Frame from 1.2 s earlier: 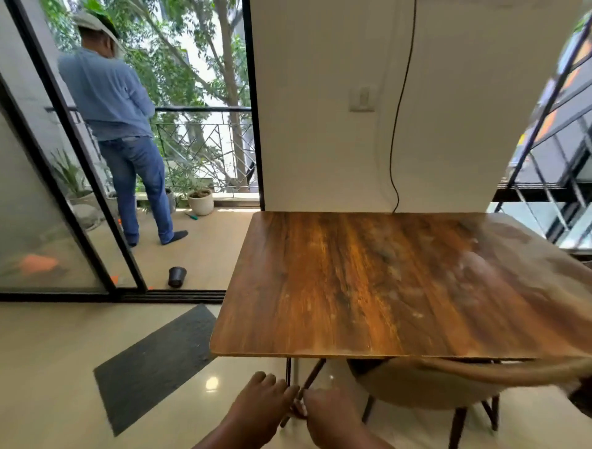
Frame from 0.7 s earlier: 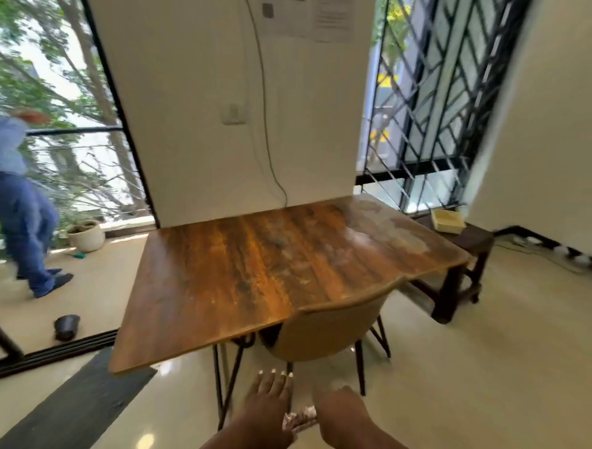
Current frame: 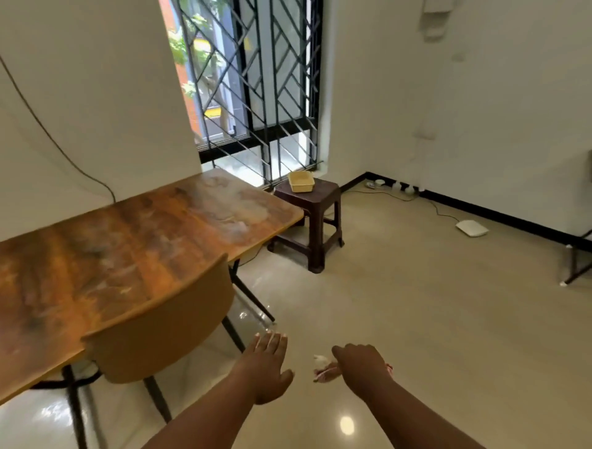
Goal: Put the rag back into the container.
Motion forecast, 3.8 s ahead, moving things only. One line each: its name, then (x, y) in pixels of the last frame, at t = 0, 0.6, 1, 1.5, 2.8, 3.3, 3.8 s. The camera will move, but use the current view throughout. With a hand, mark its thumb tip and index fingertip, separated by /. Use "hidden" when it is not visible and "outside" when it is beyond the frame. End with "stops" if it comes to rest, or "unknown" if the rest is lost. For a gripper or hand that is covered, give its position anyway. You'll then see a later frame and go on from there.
red and white checked rag: (326, 369) (342, 311) (341, 271) (360, 238) (331, 177) (316, 164) (300, 161)
left hand: (291, 365)/(283, 330) (321, 309)/(313, 287) (323, 268)/(314, 253) (346, 234)/(335, 224) (325, 176)/(316, 169) (310, 171)/(299, 167) (295, 171)/(286, 169)
right hand: (346, 361)/(339, 354) (364, 304)/(354, 301) (360, 265)/(352, 264) (376, 235)/(370, 235) (337, 175)/(332, 174) (321, 160)/(316, 160) (304, 158)/(299, 158)

